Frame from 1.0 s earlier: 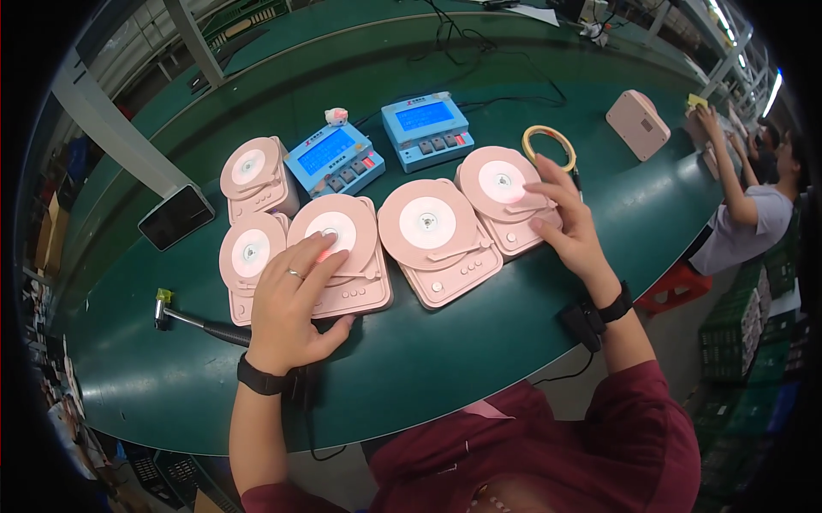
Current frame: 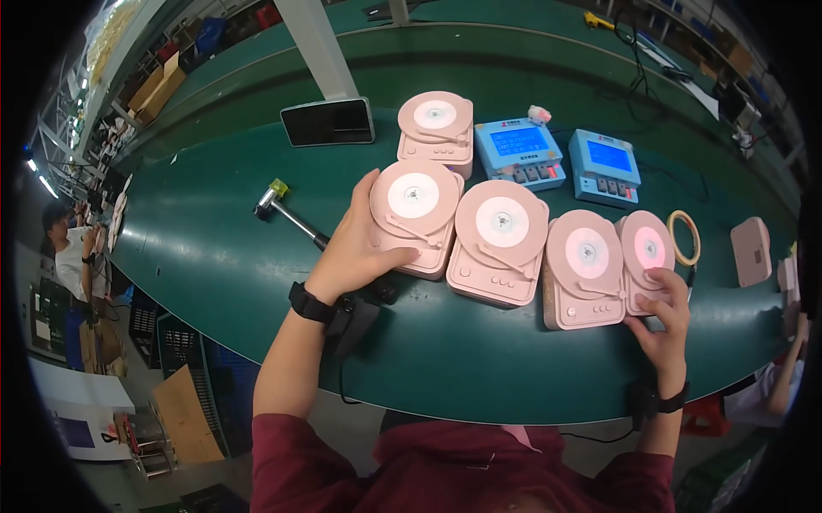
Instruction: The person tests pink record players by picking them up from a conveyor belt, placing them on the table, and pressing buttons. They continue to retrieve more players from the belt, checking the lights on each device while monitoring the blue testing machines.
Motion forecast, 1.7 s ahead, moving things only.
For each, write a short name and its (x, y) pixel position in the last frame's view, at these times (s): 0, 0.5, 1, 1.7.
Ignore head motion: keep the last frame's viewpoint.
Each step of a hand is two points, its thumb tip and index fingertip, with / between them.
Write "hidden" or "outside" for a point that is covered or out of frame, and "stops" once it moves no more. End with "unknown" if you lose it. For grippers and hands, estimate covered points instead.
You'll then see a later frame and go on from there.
left hand: (410, 254)/(376, 172) (411, 250)/(377, 165) (403, 246)/(368, 164) (381, 236)/(361, 168)

